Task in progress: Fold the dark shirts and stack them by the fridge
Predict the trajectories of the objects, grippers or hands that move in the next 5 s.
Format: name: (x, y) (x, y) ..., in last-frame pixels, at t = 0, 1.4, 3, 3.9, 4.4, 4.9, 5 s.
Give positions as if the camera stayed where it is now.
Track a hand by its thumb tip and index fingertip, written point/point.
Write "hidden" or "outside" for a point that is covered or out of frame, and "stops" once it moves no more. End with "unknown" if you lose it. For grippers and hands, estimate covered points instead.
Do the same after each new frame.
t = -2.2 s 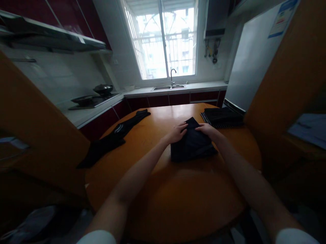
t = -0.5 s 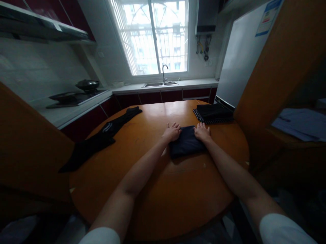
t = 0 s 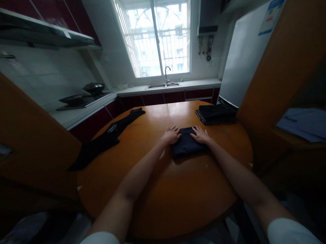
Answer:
folded navy shirt: (188, 143) hidden (216, 104) (213, 108) (215, 109) (215, 105) (215, 105)
left hand: (183, 136)/(184, 130) (166, 122)/(170, 124) unknown

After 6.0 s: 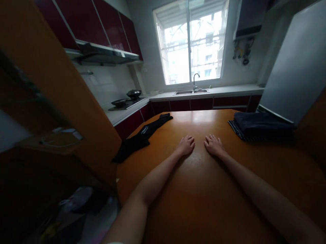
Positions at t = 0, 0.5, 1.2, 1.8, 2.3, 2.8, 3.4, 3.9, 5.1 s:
black shirt with white-striped sleeve: (143, 135) (143, 135) (144, 136) (155, 138) (178, 144) (176, 143) (169, 144) (175, 144) (187, 172)
left hand: (195, 144)/(195, 139) (194, 145)/(196, 142) (154, 136)/(154, 132) (166, 138)/(165, 137) (186, 137)/(184, 132) (166, 131)/(168, 132) (149, 139)/(149, 133) (155, 143)/(157, 141) (178, 128)/(176, 130)
right hand: (205, 142)/(206, 137) (206, 143)/(207, 139) (207, 143)/(207, 140) (207, 143)/(207, 140) (206, 142)/(205, 140) (193, 153)/(189, 148) (194, 149)/(191, 149) (213, 142)/(211, 143) (193, 134)/(192, 133)

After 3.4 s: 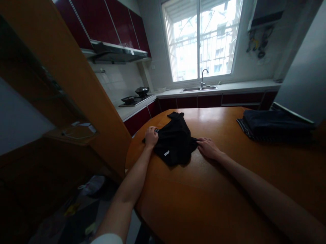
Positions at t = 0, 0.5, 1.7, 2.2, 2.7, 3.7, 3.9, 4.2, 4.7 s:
black shirt with white-striped sleeve: (174, 140) (180, 140) (191, 165) (189, 159) (195, 153) (189, 152) (190, 156) (190, 156) (192, 154)
left hand: (155, 134)/(156, 128) (161, 138)/(163, 136) (183, 124)/(182, 127) (180, 116)/(181, 116) (182, 123)/(184, 120) (172, 126)/(171, 124) stops
right hand: (199, 146)/(196, 145) (219, 140)/(217, 141) (198, 130)/(197, 129) (192, 116)/(193, 115) unknown

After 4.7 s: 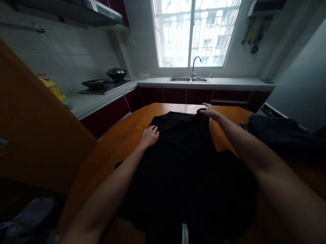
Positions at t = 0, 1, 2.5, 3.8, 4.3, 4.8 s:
black shirt with white-striped sleeve: (183, 168) (204, 179) (207, 177) stops
left hand: (158, 131)/(157, 127) (169, 145)/(170, 137) (183, 123)/(181, 119) (170, 136)/(167, 129) (206, 220)/(211, 196) (208, 217)/(215, 198)
right hand: (202, 110)/(202, 104) (279, 182)/(276, 180) (202, 134)/(202, 127) (234, 142)/(233, 135) (218, 208)/(209, 184) (213, 196)/(205, 176)

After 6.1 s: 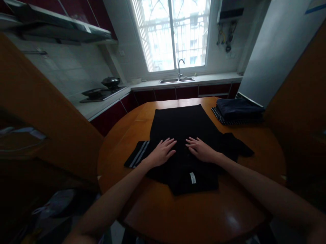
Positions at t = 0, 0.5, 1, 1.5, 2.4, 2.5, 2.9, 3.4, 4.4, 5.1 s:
left hand: (176, 152)/(178, 142) (148, 142)/(147, 138) (146, 144)/(144, 141) (176, 157)/(180, 147) (173, 189)/(183, 177) (172, 187)/(181, 180) (180, 154)/(184, 148) (182, 143)/(181, 134) (167, 114)/(164, 112) (157, 115)/(154, 113)
right hand: (189, 150)/(185, 148) (188, 149)/(183, 146) (188, 152)/(184, 147) (185, 160)/(178, 150) (211, 187)/(200, 174) (213, 184)/(201, 179) (198, 154)/(193, 146) (196, 140)/(196, 133) (195, 112)/(197, 108) (189, 113)/(190, 109)

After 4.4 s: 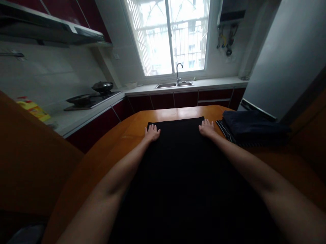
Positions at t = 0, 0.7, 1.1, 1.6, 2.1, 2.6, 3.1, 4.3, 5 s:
left hand: (162, 129)/(160, 125) (150, 130)/(148, 127) (138, 159)/(140, 154) (129, 177)/(125, 177) (125, 191)/(120, 186) (123, 190)/(127, 178) (131, 172)/(139, 162) (139, 168)/(144, 164) (146, 174)/(146, 174)
right hand: (197, 126)/(200, 121) (191, 128)/(191, 122) (168, 174)/(166, 160) (163, 182)/(162, 169) unknown

